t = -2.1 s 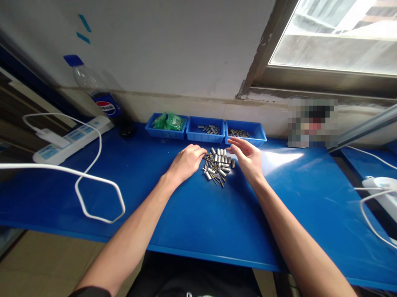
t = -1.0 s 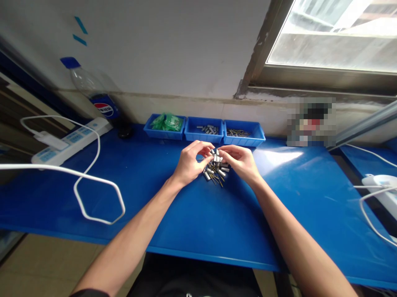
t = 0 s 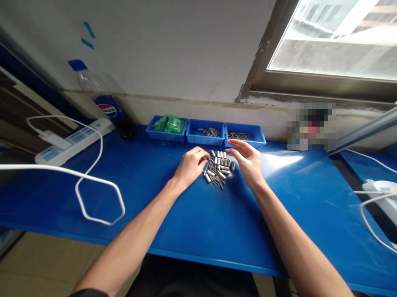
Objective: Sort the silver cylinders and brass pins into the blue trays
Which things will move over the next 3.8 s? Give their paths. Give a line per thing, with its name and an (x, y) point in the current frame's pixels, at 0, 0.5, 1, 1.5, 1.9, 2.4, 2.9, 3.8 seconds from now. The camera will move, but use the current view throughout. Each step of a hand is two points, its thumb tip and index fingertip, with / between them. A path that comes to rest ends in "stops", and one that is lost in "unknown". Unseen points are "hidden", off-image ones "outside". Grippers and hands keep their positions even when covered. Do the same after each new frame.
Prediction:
brass pin: hidden (206, 154) (215, 154) (224, 147) hidden hidden hidden hidden
brass pin: hidden hidden hidden hidden (200, 172) (202, 165) (214, 156) hidden
left hand: (206, 159)/(210, 159) (206, 157)/(208, 155) (215, 157)/(211, 149) (204, 156)/(206, 151) (199, 156)/(204, 154) (199, 164)/(209, 157) (210, 159)/(214, 151) (205, 158)/(214, 148)
right hand: (230, 149)/(230, 141) (230, 149)/(229, 143) (220, 156)/(218, 154) (227, 149)/(227, 143) (230, 149)/(230, 141) (232, 148)/(230, 143) (218, 159)/(217, 157) (225, 151)/(224, 146)

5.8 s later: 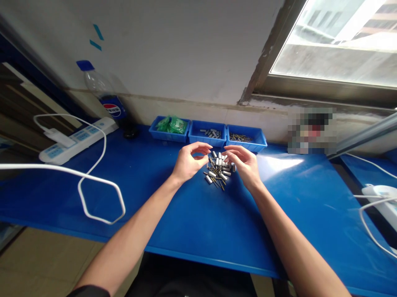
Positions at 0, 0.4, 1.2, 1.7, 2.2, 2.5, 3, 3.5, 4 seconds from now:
brass pin: hidden hidden hidden hidden (209, 163) (208, 160) (215, 157) hidden hidden
left hand: (208, 158)/(212, 150) (213, 156)/(212, 148) (207, 159)/(212, 157) (214, 160)/(215, 156) (206, 163)/(206, 164) (205, 159)/(206, 161) (213, 158)/(212, 160) (209, 160)/(208, 162) (214, 157)/(214, 154)
right hand: (229, 152)/(227, 148) (219, 161)/(218, 158) (233, 151)/(235, 140) (221, 157)/(220, 157) (236, 148)/(237, 138) (234, 149)/(232, 143) (220, 159)/(218, 157) (242, 146)/(243, 138) (228, 153)/(225, 149)

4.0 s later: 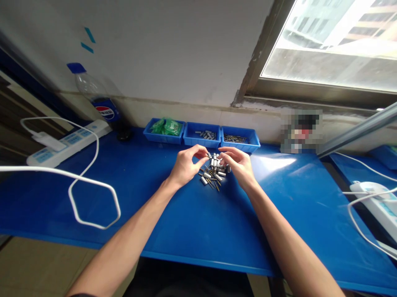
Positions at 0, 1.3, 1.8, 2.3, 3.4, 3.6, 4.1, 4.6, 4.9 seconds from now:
brass pin: hidden (210, 160) (213, 159) (219, 150) hidden hidden hidden hidden hidden
left hand: (209, 158)/(208, 156) (211, 161)/(212, 161) (215, 161)/(210, 160) (211, 161)/(211, 160) (217, 175)/(218, 173) stops
right hand: (221, 155)/(219, 151) (229, 150)/(227, 148) (217, 159)/(216, 157) (222, 154)/(222, 148) (273, 146)/(288, 144) stops

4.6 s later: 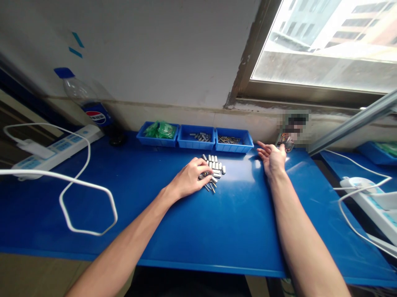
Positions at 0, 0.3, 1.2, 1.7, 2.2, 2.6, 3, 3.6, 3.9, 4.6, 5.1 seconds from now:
brass pin: hidden hidden hidden (204, 167) (203, 158) (209, 161) (208, 161) (208, 161) (209, 161) hidden hidden
left hand: (212, 176)/(214, 176) (211, 177)/(213, 175) (205, 175)/(209, 173) (201, 169)/(206, 169) (203, 160)/(202, 158) (208, 162)/(203, 158) (208, 164)/(204, 159) (207, 163)/(205, 160) (206, 164)/(205, 161) (200, 168)/(201, 166) (195, 169)/(200, 160)
right hand: (265, 148)/(282, 145) (264, 148)/(281, 143) (237, 148)/(234, 146) (225, 155)/(221, 154) (219, 157)/(216, 153) (215, 161)/(213, 158) (213, 163)/(210, 160) (214, 162)/(212, 159) (214, 160)/(213, 160) (227, 150)/(228, 139) (225, 151)/(224, 145)

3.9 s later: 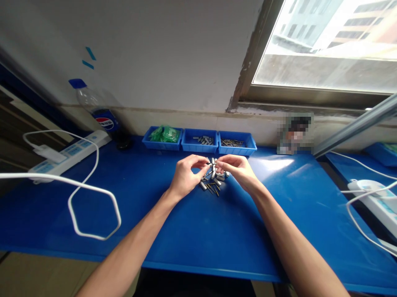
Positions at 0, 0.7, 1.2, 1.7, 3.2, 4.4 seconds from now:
left hand: (210, 167)/(209, 164) (204, 171)/(204, 168) (199, 172)/(204, 163) (195, 168)/(202, 159) (206, 175)/(208, 170) (199, 173)/(206, 167)
right hand: (218, 163)/(216, 163) (230, 153)/(231, 142) (229, 154)/(227, 148) (228, 155)/(225, 150) (224, 156)/(225, 152) (228, 154)/(225, 154)

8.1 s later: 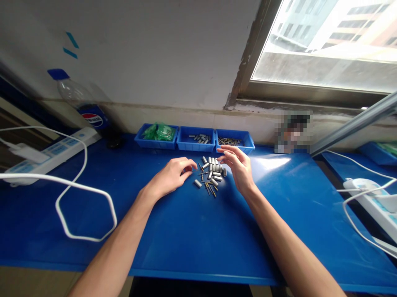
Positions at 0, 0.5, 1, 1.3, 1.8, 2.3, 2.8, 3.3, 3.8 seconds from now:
brass pin: (194, 170) (205, 166) (231, 136) hidden hidden hidden hidden hidden hidden
brass pin: hidden hidden hidden (200, 173) (202, 165) (206, 165) hidden hidden hidden
brass pin: hidden hidden hidden hidden hidden hidden (203, 173) (205, 163) (208, 163)
left hand: (192, 172)/(198, 170) (204, 167)/(199, 163) (196, 171)/(203, 167) (197, 171)/(201, 171) (201, 166)/(201, 165) (206, 166)/(204, 166) (202, 175)/(205, 171) (204, 163)/(201, 162) (205, 166)/(206, 166)
right hand: (225, 152)/(221, 149) (210, 165)/(208, 161) (228, 151)/(229, 142) (228, 153)/(229, 144) (220, 157)/(218, 155) (209, 167)/(209, 165) (234, 149)/(234, 142) (215, 160)/(212, 159) (213, 164)/(212, 163)

